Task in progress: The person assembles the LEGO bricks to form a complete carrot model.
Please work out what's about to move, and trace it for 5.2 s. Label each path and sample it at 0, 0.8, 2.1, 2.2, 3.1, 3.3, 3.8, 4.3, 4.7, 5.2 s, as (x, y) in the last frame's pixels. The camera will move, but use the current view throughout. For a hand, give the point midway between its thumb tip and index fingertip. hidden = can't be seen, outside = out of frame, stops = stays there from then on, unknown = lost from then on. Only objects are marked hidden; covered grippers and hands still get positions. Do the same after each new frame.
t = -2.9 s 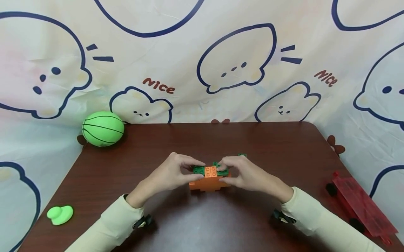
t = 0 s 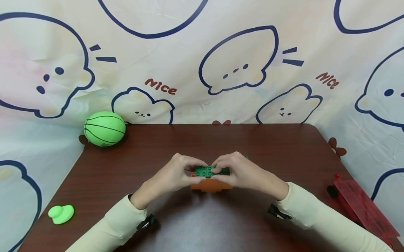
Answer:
orange LEGO carrot body: (211, 183) (210, 183) (216, 184) (216, 184) (228, 181) (235, 180) (232, 180) (217, 178) stops
green square LEGO brick: (199, 172) (200, 172) (202, 173) (203, 174) (219, 169) (227, 168) (223, 168) (206, 166) stops
green square LEGO brick: (208, 172) (210, 172) (213, 171) (213, 172) (229, 169) (237, 168) (233, 168) (216, 166) stops
green square LEGO brick: (244, 158) (244, 158) (231, 169) (230, 169) (248, 168) (256, 167) (252, 167) (235, 165) stops
green square LEGO brick: (217, 165) (217, 165) (217, 165) (217, 165) (217, 165) (217, 165) (213, 166) (196, 154) (199, 162) (198, 163)
left hand: (203, 175) (204, 175) (215, 173) (216, 173) (207, 158) (205, 166) (212, 167) (196, 156) (199, 163) (198, 166)
right hand: (207, 179) (212, 182) (226, 174) (226, 175) (240, 175) (249, 175) (244, 173) (220, 170) (213, 172) (213, 171)

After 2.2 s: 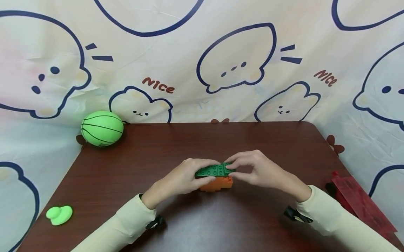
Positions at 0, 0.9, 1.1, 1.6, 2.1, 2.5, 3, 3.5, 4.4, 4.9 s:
orange LEGO carrot body: (215, 183) (227, 180) (234, 179) (230, 179) (215, 177) stops
green square LEGO brick: (201, 173) (218, 168) (226, 167) (222, 167) (205, 165) stops
green square LEGO brick: (212, 171) (228, 168) (236, 167) (232, 167) (215, 165) (213, 164) (212, 165) (212, 165) (212, 167) (215, 164)
green square LEGO brick: (229, 168) (246, 166) (255, 165) (250, 166) (234, 164) (231, 165) (231, 165) (231, 165) (228, 167) (232, 163)
green square LEGO brick: (216, 164) (216, 164) (216, 164) (212, 165) (194, 153) (197, 161) stops
left hand: (214, 172) (205, 158) (204, 165) (211, 166) (194, 155) (197, 162) (197, 165) (197, 167) (198, 167) (194, 166)
right hand: (224, 174) (239, 174) (248, 173) (243, 172) (219, 169) (211, 171) (211, 170) (211, 170) (208, 171) (221, 164)

